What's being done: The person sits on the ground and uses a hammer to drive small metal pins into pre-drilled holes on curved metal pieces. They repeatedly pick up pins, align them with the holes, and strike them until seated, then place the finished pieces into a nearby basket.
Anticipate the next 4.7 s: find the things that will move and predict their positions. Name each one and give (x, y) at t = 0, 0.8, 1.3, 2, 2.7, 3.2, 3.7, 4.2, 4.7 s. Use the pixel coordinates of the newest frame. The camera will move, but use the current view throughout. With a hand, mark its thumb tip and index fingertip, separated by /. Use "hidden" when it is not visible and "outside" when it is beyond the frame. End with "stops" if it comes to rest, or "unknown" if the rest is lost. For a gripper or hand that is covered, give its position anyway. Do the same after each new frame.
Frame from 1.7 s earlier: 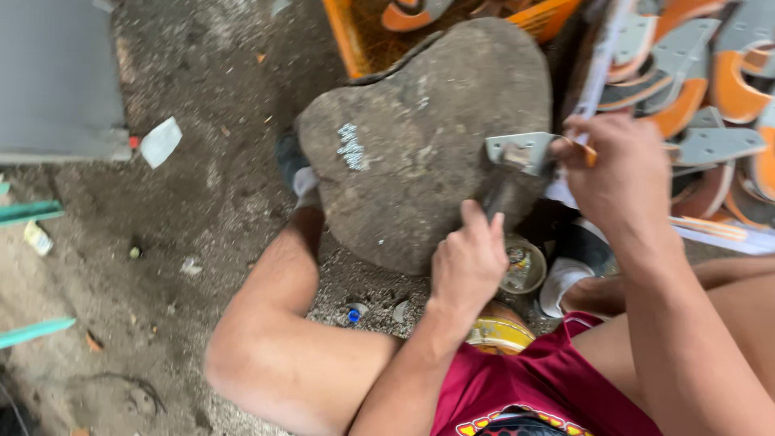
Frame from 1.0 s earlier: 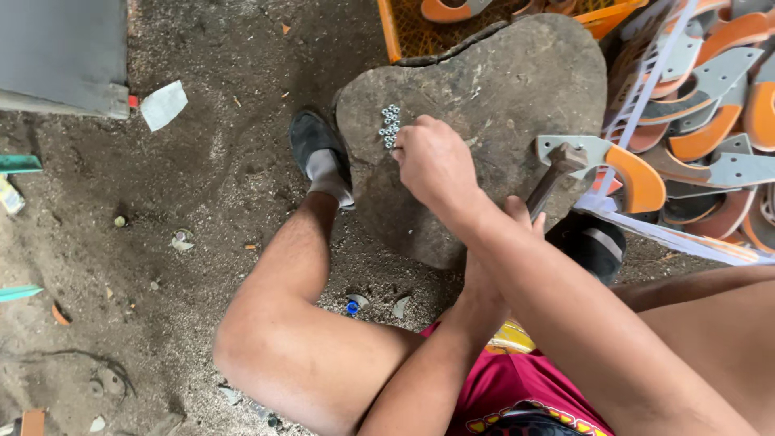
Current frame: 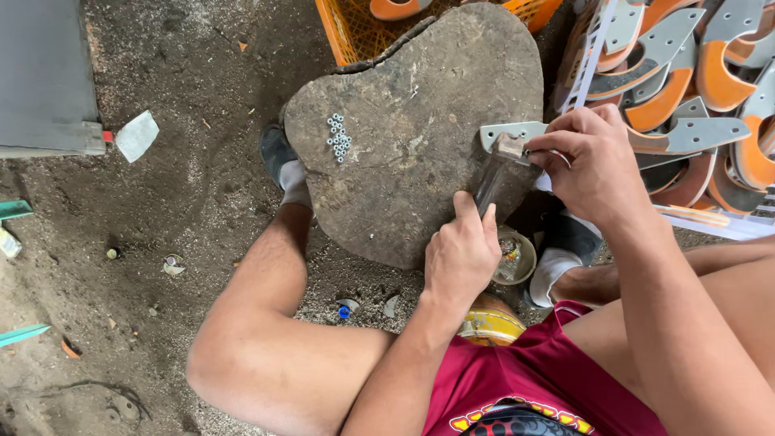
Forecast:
hammer: (495, 172) (495, 172) (495, 172) (537, 181) (500, 177) (516, 177) (503, 194) (508, 180) (504, 180)
curved orange and grey metal piece: (533, 137) (533, 137) (541, 140) (555, 140) (541, 145) (541, 145) (541, 145) (541, 145) (530, 143)
left hand: (493, 208)/(467, 202) (493, 208)/(468, 207) (495, 210)/(472, 205) (517, 244)/(502, 220) (498, 214)/(472, 207) (509, 241)/(499, 224) (499, 220)/(483, 221) (499, 215)/(477, 216) (496, 217)/(474, 216)
right hand: (542, 158)/(531, 145) (536, 161)/(528, 148) (550, 153)/(562, 130) (552, 154)/(559, 131) (552, 119)/(563, 102) (354, 140)/(351, 132) (433, 123)/(432, 115) (502, 140)/(500, 124) (536, 135)/(550, 136)

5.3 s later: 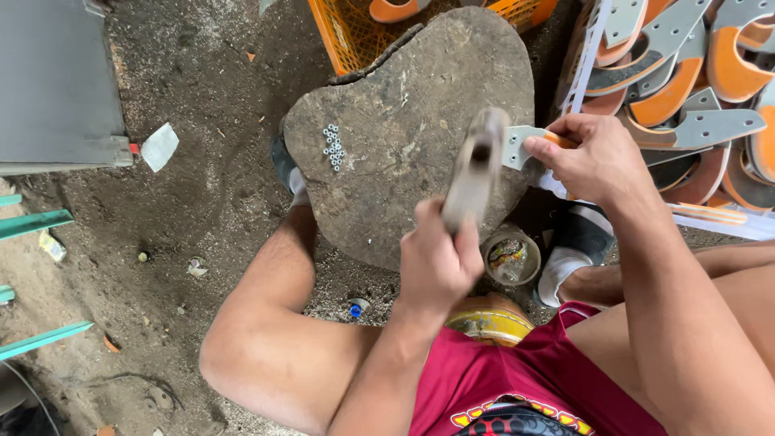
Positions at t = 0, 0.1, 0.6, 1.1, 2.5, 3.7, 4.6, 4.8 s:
hammer: (477, 170) (453, 160) (462, 157) (447, 160) (441, 167) (470, 177) (492, 169) (493, 169)
curved brown and grey metal piece: (681, 133) (681, 133) (681, 133) (681, 133) (657, 100) (529, 152) (507, 161) (507, 161)
left hand: (477, 210)/(449, 200) (460, 193)/(442, 193) (466, 196)/(449, 194) (455, 199)/(439, 197) (447, 201)/(432, 199) (466, 213)/(453, 207) (490, 242)/(479, 232) (493, 246)/(478, 231)
right hand: (528, 144)/(542, 145) (527, 141)/(542, 145) (525, 142)/(543, 148) (527, 144)/(543, 150) (704, 117)/(738, 121) (533, 169)/(536, 133) (348, 152)/(348, 143) (353, 155)/(351, 149)

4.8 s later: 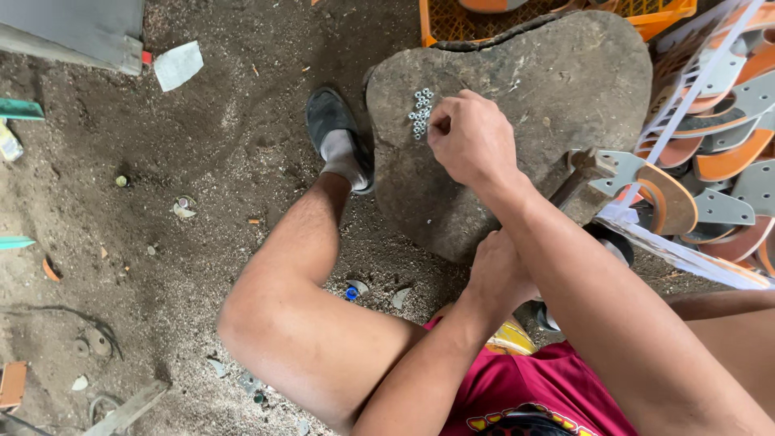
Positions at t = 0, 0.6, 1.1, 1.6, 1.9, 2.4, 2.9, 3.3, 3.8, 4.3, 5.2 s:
hammer: (576, 180) (562, 187) (560, 186) (557, 187) (576, 190) (586, 167) (572, 167) (562, 186) (575, 181) (563, 188) (563, 187)
curved brown and grey metal piece: (642, 177) (642, 177) (642, 177) (648, 171) (637, 174) (639, 168) (632, 168) stops
left hand: (557, 257)/(542, 240) (554, 223)/(525, 214) (552, 222)/(525, 215) (550, 223)/(523, 214) (573, 226)/(546, 219) (581, 212)/(556, 202) (567, 207)/(541, 198) (553, 227)/(526, 220) (556, 259)/(543, 245) (552, 232)/(529, 222) (556, 222)/(526, 217)
right hand: (436, 131)/(434, 125) (623, 177)/(627, 161) (619, 171)/(618, 157) (646, 170)/(656, 150) (637, 179)/(638, 171) (641, 174)/(641, 167) (642, 174)/(649, 162) (604, 167)/(615, 153) (428, 143)/(410, 136) (603, 180)/(603, 167) (623, 193)/(616, 177)

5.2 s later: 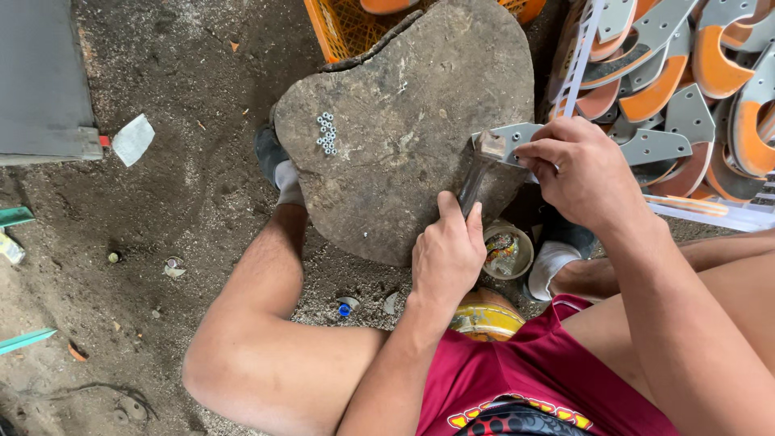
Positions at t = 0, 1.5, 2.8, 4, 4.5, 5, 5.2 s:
hammer: (478, 171) (523, 204) (515, 172) (502, 179) (515, 166) (438, 167) (484, 168)
curved brown and grey metal piece: (523, 140) (534, 135) (537, 140) (537, 140) (552, 134) (532, 145) (533, 142)
left hand: (478, 206)/(453, 207) (512, 227)/(484, 219) (501, 230)/(489, 234) (493, 218)/(469, 220) (495, 250)/(481, 230) (460, 233)/(451, 230) (478, 212)/(458, 204)
right hand: (533, 164)/(521, 151) (554, 141)/(559, 124) (379, 147)/(381, 146) (524, 118)/(535, 102) (537, 142)/(545, 144) stops

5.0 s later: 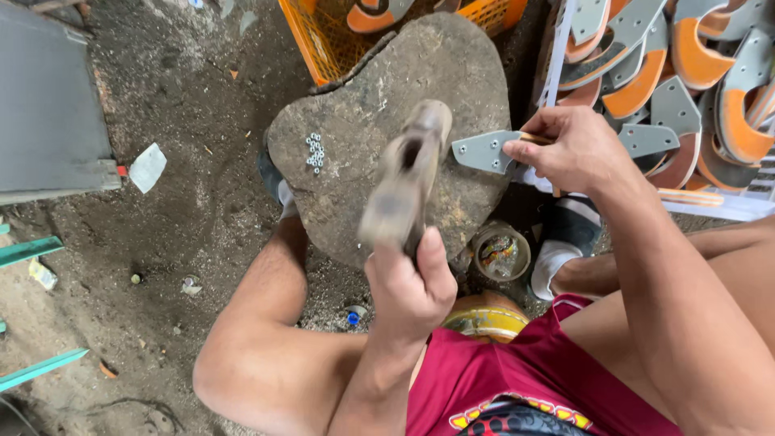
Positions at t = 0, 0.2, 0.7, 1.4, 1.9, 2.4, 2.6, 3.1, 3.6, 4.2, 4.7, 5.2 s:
hammer: (408, 176) (458, 174) (460, 181) (463, 194) (462, 196) (448, 190) (441, 185) (453, 180) (471, 165) (462, 181) (455, 181) (452, 183)
curved brown and grey metal piece: (509, 148) (510, 145) (506, 142) (423, 66) (362, 10) stops
curved orange and grey metal piece: (639, 140) (639, 140) (639, 140) (639, 140) (618, 127) (630, 69) (543, 119) (506, 144) (473, 156) (473, 156) (473, 156) (503, 147)
left hand: (431, 236)/(425, 234) (455, 215)/(437, 209) (461, 213)/(442, 219) (459, 223)/(446, 226) (458, 222)/(445, 227) (450, 221)/(441, 223) (445, 221)/(436, 222) (454, 212)/(437, 213) (472, 241)/(464, 238) (459, 219)/(440, 218) (455, 215)/(435, 218) (456, 216)/(431, 212)
right hand: (508, 147)/(524, 146) (508, 147)/(524, 148) (507, 146)/(525, 147) (583, 10)/(593, 28) (592, 137)/(613, 137) (653, 99)/(675, 88) (584, 121)/(588, 107) (534, 141)/(537, 128) (333, 154)/(321, 152) (483, 129)/(479, 117) (505, 149)/(491, 140) (514, 151)/(519, 128)

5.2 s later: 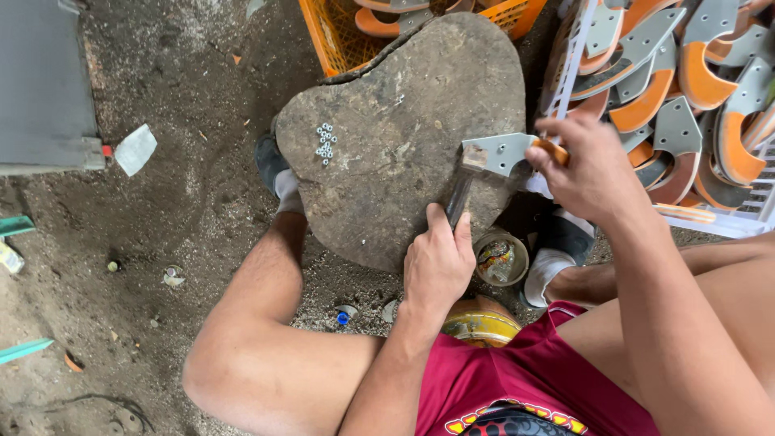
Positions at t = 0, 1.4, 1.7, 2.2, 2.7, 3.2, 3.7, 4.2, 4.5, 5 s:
hammer: (464, 182) (480, 172) (507, 151) (490, 175) (486, 179) (483, 179) (478, 179) (477, 304) (482, 180) (478, 177)
left hand: (467, 215)/(439, 209) (479, 209)/(455, 209) (484, 220)/(469, 221) (488, 223)/(467, 211) (483, 212)/(460, 214) (480, 210)/(456, 215) (478, 211)/(455, 215) (502, 250)/(488, 237) (483, 225)/(464, 221) (477, 215)/(456, 214)
right hand: (528, 154)/(534, 132) (530, 147)/(536, 127) (387, 149)/(382, 143) (338, 151)/(341, 149) (534, 143)/(544, 136) (527, 175)/(516, 166) (531, 156)/(538, 136) (535, 157)/(543, 134) stops

